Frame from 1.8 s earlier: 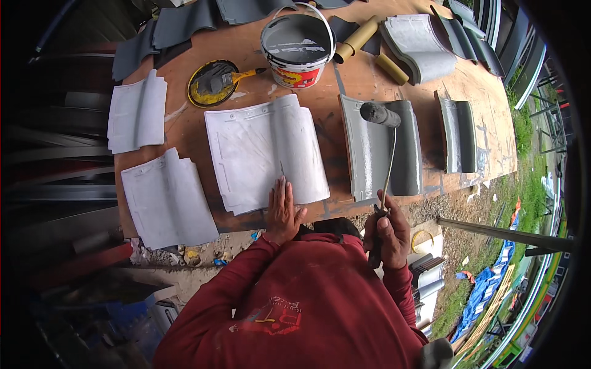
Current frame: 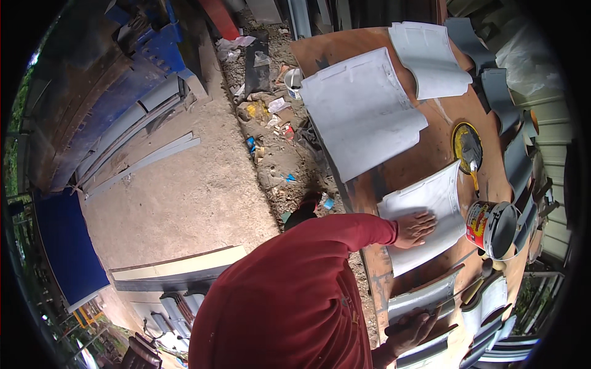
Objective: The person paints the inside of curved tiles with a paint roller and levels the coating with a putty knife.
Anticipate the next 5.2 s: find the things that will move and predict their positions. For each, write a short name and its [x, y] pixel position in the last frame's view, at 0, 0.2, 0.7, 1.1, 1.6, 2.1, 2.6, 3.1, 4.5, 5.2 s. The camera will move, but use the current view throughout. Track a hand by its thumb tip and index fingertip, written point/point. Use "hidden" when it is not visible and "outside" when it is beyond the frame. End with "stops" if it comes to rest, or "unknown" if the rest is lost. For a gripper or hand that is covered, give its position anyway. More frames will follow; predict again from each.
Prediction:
small paint roller: [466, 288] [447, 278] [449, 267] [432, 266] [409, 229] [408, 222] [401, 221] [402, 227] [423, 251] [436, 239]
left hand: [426, 246]/[436, 229] [379, 265]/[398, 248] [417, 219]/[434, 199] [347, 240]/[354, 236] [331, 191]/[331, 198] [348, 190]/[341, 193] [346, 192]/[326, 197] [346, 191]/[327, 195] [407, 174]/[402, 168] [408, 177]/[404, 173]
right hand: [431, 316]/[437, 306] [419, 309]/[425, 298] [418, 295]/[428, 283] [417, 307]/[422, 295] [419, 257]/[420, 249] [412, 256]/[413, 246] [406, 260]/[405, 251] [408, 262]/[406, 256] [434, 276]/[431, 277] [449, 262]/[449, 258]

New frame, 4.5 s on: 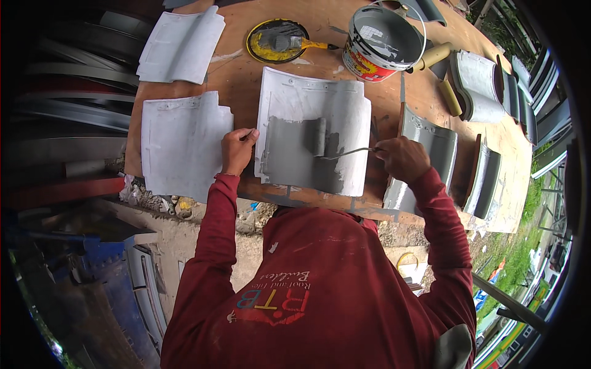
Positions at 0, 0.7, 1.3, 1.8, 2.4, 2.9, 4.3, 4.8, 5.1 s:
small paint roller: [344, 152] [344, 127] [324, 109] [301, 104] [307, 103] [303, 108] [360, 186] [366, 147] [377, 174]
left hand: [257, 131]/[253, 131] [259, 133]/[256, 133] [261, 133]/[257, 132] [256, 136]/[253, 136] [260, 129]/[257, 127] [246, 131]/[244, 126] [248, 130]/[244, 132] [241, 128]/[235, 131] [255, 128]/[250, 129]
right hand: [381, 153]/[382, 155] [381, 123]/[378, 120] [364, 106]/[362, 106] [337, 102]/[335, 101] [333, 108]/[337, 107] [335, 113]/[338, 111] [362, 227]/[353, 225] [363, 183]/[354, 188] [377, 213]/[365, 217]

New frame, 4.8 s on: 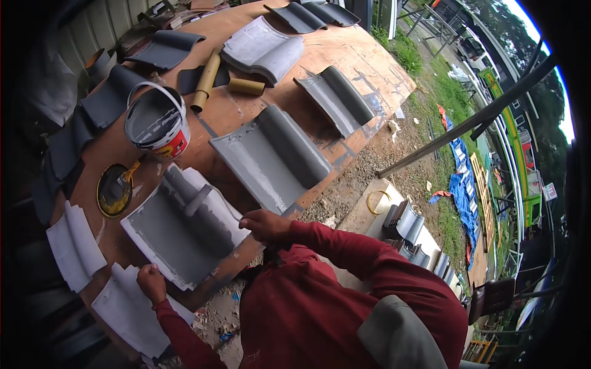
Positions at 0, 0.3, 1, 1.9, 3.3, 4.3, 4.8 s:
small paint roller: [220, 198] [243, 206] [193, 166] [238, 205] [256, 225] [188, 185] [189, 177]
left hand: [154, 264]/[153, 270] [160, 256]/[159, 260] [160, 256]/[159, 259] [160, 257]/[159, 260] [154, 259]/[152, 262] [164, 255]/[163, 260] [165, 256]/[163, 261]
right hand: [243, 222]/[245, 229] [269, 230]/[269, 239] [202, 188]/[207, 194] [268, 226]/[265, 233] [299, 245]/[290, 237] [206, 218]/[206, 208] [205, 211]/[207, 200]

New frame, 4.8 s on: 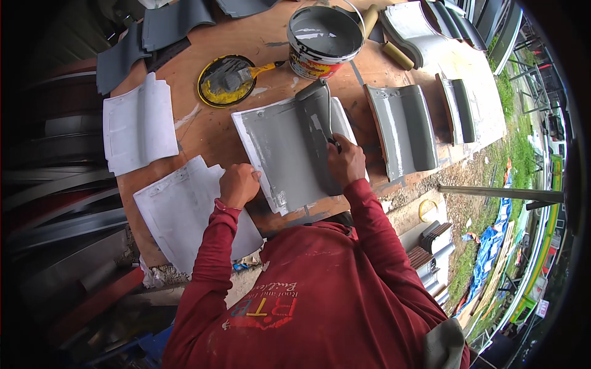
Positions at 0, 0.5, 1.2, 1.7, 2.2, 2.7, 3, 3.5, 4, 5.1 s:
small paint roller: [329, 107] [345, 140] [365, 185] [351, 140] [347, 123] [352, 122] [347, 112] [366, 149] [353, 124] [379, 154]
curved roof tile: [295, 150] [302, 149] [295, 151] [292, 148] [285, 155] [287, 153] [292, 154] [296, 151] [290, 150] [275, 153]
left hand: [258, 174]/[251, 178] [260, 170]/[253, 176] [246, 172]/[237, 179] [249, 174]/[245, 177] [219, 130]/[219, 137] [220, 128]/[214, 132] [228, 126]/[221, 129] [231, 125]/[225, 133] [227, 124]/[223, 129] [215, 130]/[214, 134]
right hand: [332, 146]/[336, 137] [350, 183]/[353, 174] [367, 225]/[366, 219] [360, 181]/[359, 178] [359, 163]/[355, 157] [366, 163]/[363, 158] [359, 148]/[357, 149] [385, 189]/[380, 185] [367, 166]/[362, 165] [395, 194]/[389, 192]

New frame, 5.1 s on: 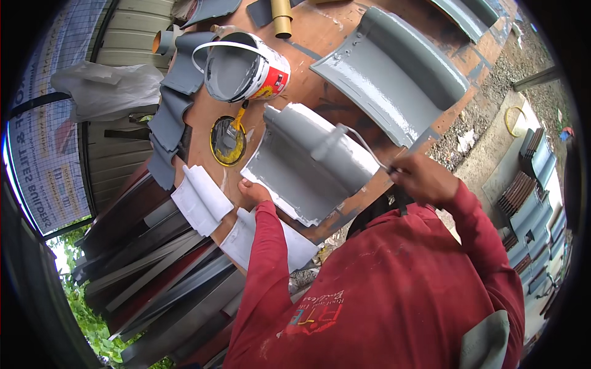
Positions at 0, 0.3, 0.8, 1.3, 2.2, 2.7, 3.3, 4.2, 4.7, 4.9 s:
small paint roller: [356, 138] [329, 124] [318, 104] [361, 137] [404, 153] [323, 127] [303, 111] [351, 163] [392, 132] [397, 128]
right hand: [398, 175]/[394, 172] [373, 156]/[375, 161] [356, 130]/[357, 139] [407, 163]/[404, 171] [451, 188]/[446, 186] [369, 165]/[368, 160] [349, 148]/[349, 144] [409, 150]/[395, 147] [446, 131]/[431, 124] [451, 121]/[435, 117]

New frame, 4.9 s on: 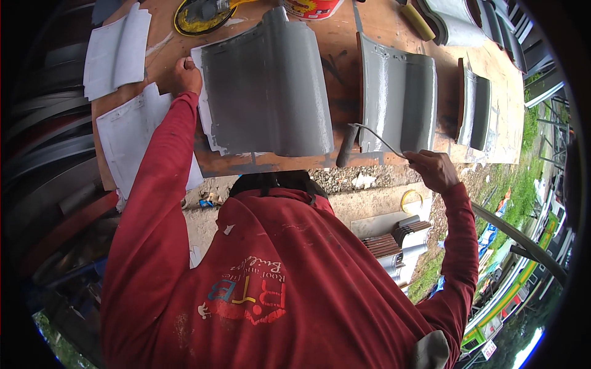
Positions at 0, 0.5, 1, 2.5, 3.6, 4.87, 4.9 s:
small paint roller: [369, 133] [286, 133] [284, 131] [334, 84] [346, 137] [271, 62] [269, 57]
left hand: [189, 56]/[189, 59] [191, 56]/[191, 58] [192, 53]/[193, 55] [184, 124]/[189, 125] [216, 210]/[215, 211] [202, 207]/[205, 205] [202, 207]/[204, 205]
right hand: [413, 167]/[407, 154] [341, 160]/[340, 156] [346, 153]/[346, 153] [342, 128]/[333, 128] [355, 191]/[345, 183] [300, 110]/[295, 85] [302, 108]/[296, 82]

